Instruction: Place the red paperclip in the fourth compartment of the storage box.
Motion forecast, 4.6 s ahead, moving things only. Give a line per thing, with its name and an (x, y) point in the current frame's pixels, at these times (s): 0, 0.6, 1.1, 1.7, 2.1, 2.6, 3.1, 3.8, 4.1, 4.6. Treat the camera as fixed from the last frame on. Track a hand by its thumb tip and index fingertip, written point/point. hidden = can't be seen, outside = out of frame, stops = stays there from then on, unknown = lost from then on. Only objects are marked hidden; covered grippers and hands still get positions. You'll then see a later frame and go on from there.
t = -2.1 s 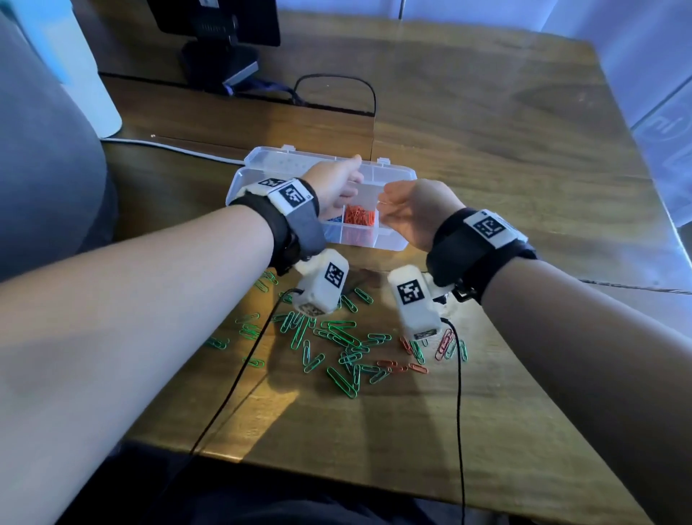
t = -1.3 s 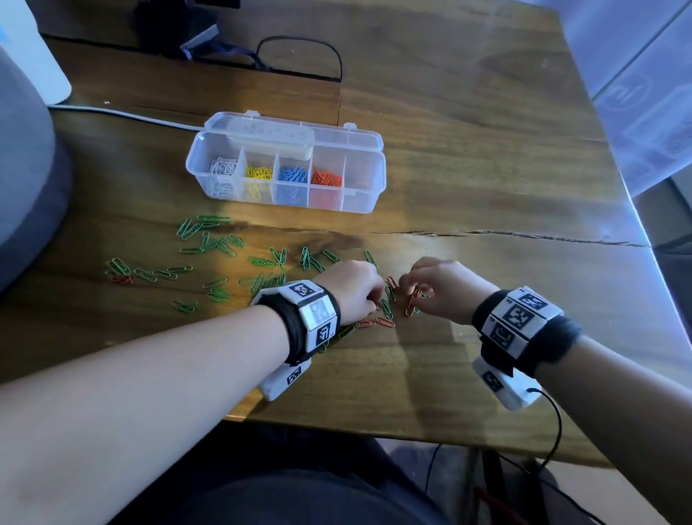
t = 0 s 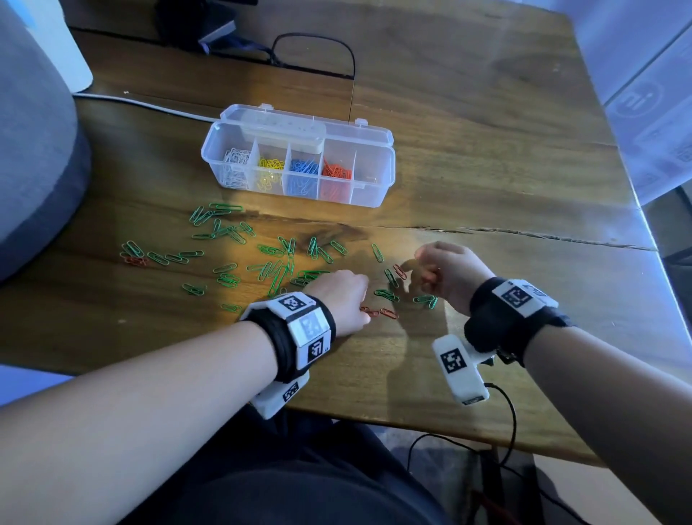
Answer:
small bunch of red paperclips: (426, 275) hidden hidden hidden hidden hidden hidden (373, 192) (354, 156) hidden
small bunch of red paperclips: (369, 312) (352, 286) hidden hidden hidden (292, 304) (291, 304) (298, 195) (326, 159) hidden
red paperclip: (388, 314) (388, 314) (388, 314) (388, 314) (388, 314) (388, 314) (403, 303) hidden hidden hidden
left hand: (370, 307)/(359, 299) (343, 286)/(337, 274) (345, 240)/(331, 249) (318, 334)/(322, 324) (319, 367)/(316, 364) (299, 298)/(299, 290) (308, 293)/(312, 299) (308, 164)/(317, 172) (322, 94)/(337, 136) (269, 205)/(274, 197)
right hand: (418, 260)/(418, 258) (427, 256)/(433, 255) (406, 287)/(405, 285) (402, 292)/(404, 290) (399, 302)/(411, 311) (425, 295)/(430, 292) (387, 308)/(401, 310) (369, 191)/(374, 183) (353, 144)/(351, 141) (403, 250)/(407, 230)

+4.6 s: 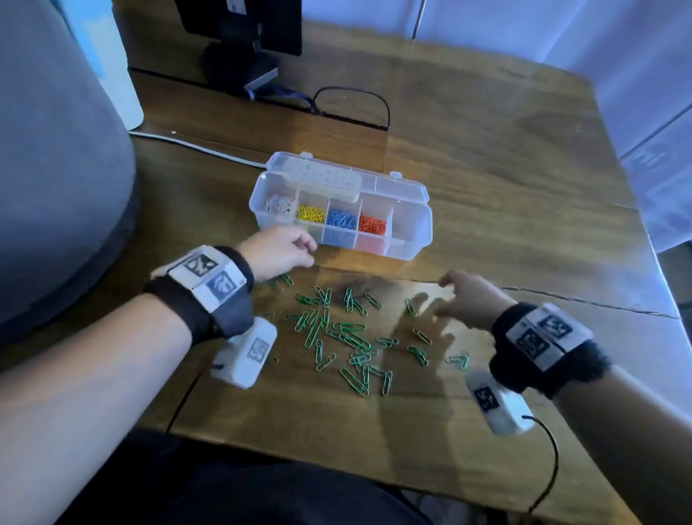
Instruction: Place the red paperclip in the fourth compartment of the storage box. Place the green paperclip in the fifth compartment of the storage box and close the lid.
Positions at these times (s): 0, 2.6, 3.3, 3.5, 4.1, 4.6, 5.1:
bunch of green paperclips: (344, 333) (344, 333) (344, 333) (344, 333) (344, 333) (331, 327) (323, 342)

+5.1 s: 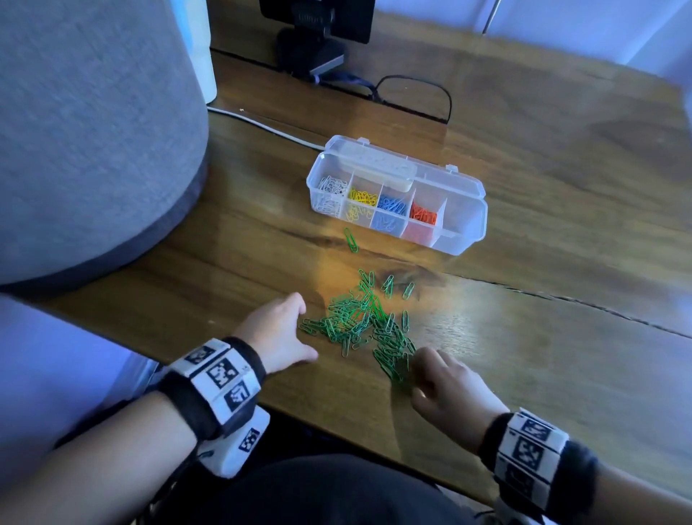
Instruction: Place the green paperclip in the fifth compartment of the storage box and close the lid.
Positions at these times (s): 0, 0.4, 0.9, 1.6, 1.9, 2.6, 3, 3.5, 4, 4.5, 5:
bunch of green paperclips: (363, 320) (375, 306) (376, 289) (375, 283) (374, 280) (387, 292) (383, 298) (388, 286) (454, 222) stops
small bunch of green paperclips: hidden hidden hidden (464, 207) (454, 227) (454, 227) (454, 227) (454, 227) hidden hidden hidden
left hand: (321, 352)/(305, 313) (362, 310)/(351, 259) (371, 299)/(371, 273) (460, 203)/(458, 198) (457, 200)/(459, 203) (363, 327)/(373, 267) (379, 327)/(372, 264) (373, 279)/(378, 283) (434, 223)/(438, 231) (446, 204)/(459, 197) (341, 264)/(342, 235)
right hand: (414, 389)/(413, 368) (390, 339)/(400, 283) (389, 304)/(381, 288) (484, 207)/(482, 206) (482, 202)/(473, 203) (403, 327)/(395, 277) (390, 320)/(403, 268) (410, 291)/(406, 284) (480, 222)/(481, 222) (497, 199)/(479, 200) (414, 295)/(405, 266)

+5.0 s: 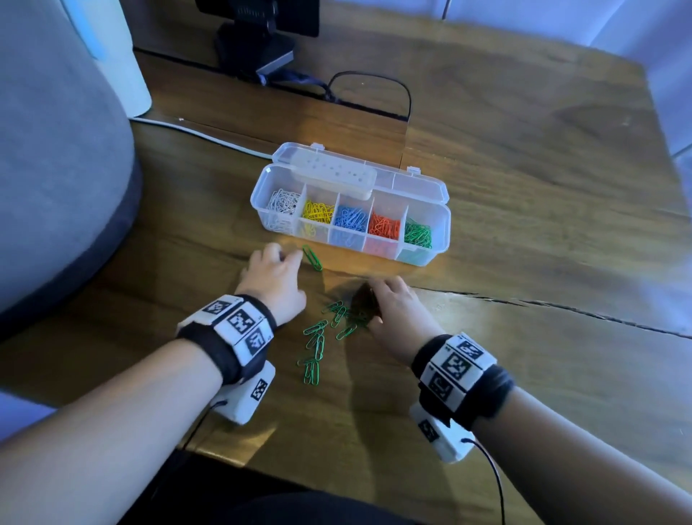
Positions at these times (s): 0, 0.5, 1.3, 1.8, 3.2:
small bunch of green paperclips: (339, 317) (335, 327) (312, 360) (326, 328) hidden
left hand: (296, 288)/(298, 254) (291, 343)/(317, 323) (315, 379)/(318, 321) (316, 322)/(312, 327) (290, 284)/(298, 258)
right hand: (377, 316)/(368, 284) (363, 315)/(336, 288) (326, 369)/(330, 339) (369, 322)/(364, 316) (339, 340)/(337, 324)

